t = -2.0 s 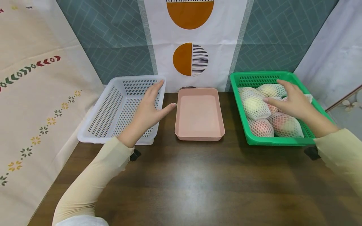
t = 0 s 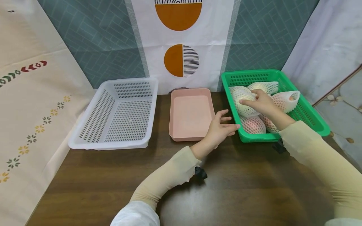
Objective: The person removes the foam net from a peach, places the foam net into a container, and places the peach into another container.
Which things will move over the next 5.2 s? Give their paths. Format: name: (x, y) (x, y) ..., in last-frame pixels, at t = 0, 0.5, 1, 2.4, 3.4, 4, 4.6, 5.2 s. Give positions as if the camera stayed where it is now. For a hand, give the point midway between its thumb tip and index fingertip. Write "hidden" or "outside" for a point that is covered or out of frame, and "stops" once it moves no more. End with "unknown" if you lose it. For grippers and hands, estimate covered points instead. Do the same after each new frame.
pale yellow peach: (245, 104) (245, 104) (244, 103) (247, 102) (255, 98) (250, 102) (237, 112) (229, 118)
white foam net: (244, 102) (244, 102) (244, 102) (246, 102) (256, 98) (250, 103) (239, 113) (232, 119)
left hand: (233, 117) (236, 119) (237, 121) (237, 120) (232, 116) (227, 105) (223, 108) (216, 117)
right hand: (246, 94) (245, 96) (243, 97) (248, 95) (256, 90) (253, 94) (243, 105) (233, 113)

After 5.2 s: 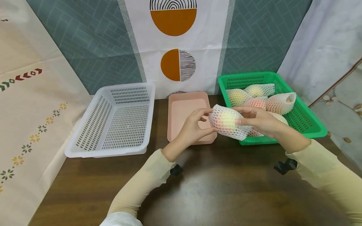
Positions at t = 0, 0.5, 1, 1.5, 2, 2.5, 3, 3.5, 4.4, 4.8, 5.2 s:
pale yellow peach: (227, 122) (222, 127) (218, 130) (215, 131) (212, 132) (209, 133) (206, 133) (203, 136) (181, 125) (171, 121) (155, 116)
white foam net: (230, 122) (226, 129) (223, 131) (220, 132) (219, 133) (218, 133) (217, 134) (214, 137) (204, 125) (197, 121) (192, 114)
left hand: (214, 121) (211, 125) (209, 130) (204, 130) (199, 132) (199, 134) (199, 135) (195, 137) (176, 126) (165, 122) (148, 117)
right hand: (231, 116) (227, 123) (226, 127) (226, 127) (226, 129) (226, 128) (225, 129) (225, 131) (217, 115) (210, 111) (206, 106)

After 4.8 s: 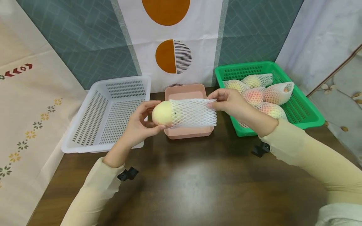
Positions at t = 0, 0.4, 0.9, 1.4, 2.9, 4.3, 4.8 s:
pale yellow peach: (166, 114) (149, 109) (128, 112) (122, 120) (128, 132) (124, 135) (124, 135)
white foam net: (193, 113) (188, 107) (183, 112) (186, 117) (186, 125) stops
left hand: (160, 116) (143, 111) (123, 111) (117, 119) (127, 129) (126, 105) (145, 100)
right hand: (206, 103) (202, 98) (196, 103) (198, 109) (198, 118) (201, 106) (216, 95)

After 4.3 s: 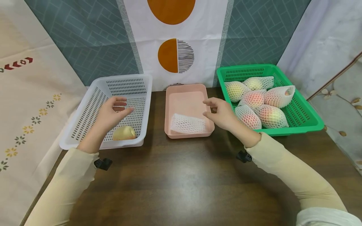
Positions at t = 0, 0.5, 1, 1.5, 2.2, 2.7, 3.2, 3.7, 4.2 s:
left hand: (127, 103) (147, 98) (166, 96) (187, 97) (217, 106) (228, 113) (232, 115) stops
right hand: (203, 107) (218, 96) (238, 84) (254, 79) (265, 86) (269, 93) (270, 94) (272, 94) (274, 95)

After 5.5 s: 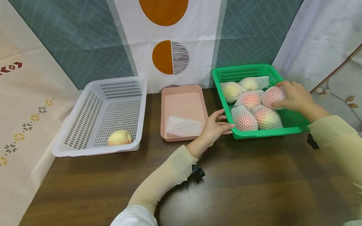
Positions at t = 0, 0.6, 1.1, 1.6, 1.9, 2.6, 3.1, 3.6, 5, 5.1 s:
red and yellow peach: (274, 98) (278, 92) (275, 91) (272, 90) (268, 91) (252, 102) (237, 114) (228, 123) (199, 129) (198, 129)
white foam net: (274, 98) (277, 93) (273, 91) (270, 91) (267, 92) (252, 103) (238, 114) (229, 123) (208, 131) (208, 130)
left hand: (228, 117) (228, 117) (227, 117) (225, 113) (223, 110) (221, 109) (222, 115) (217, 122) (194, 130) (193, 129)
right hand: (273, 94) (277, 89) (274, 87) (270, 87) (267, 88) (255, 97) (240, 108) (230, 116) (212, 128) (211, 127)

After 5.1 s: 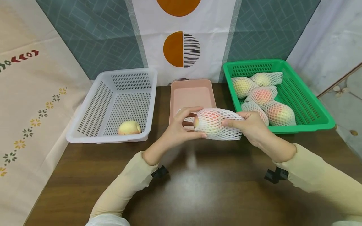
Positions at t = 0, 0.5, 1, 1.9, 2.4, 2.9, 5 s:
red and yellow peach: (209, 122) (207, 120) (206, 122) (199, 122) (192, 122) (181, 115) (104, 107)
white foam net: (218, 124) (218, 122) (218, 123) (216, 124) (214, 123) (210, 116) (192, 93)
left hand: (203, 122) (195, 115) (197, 122) (190, 121) (185, 120) (173, 113) (97, 106)
right hand: (221, 121) (222, 114) (221, 116) (223, 119) (224, 120) (220, 112) (202, 91)

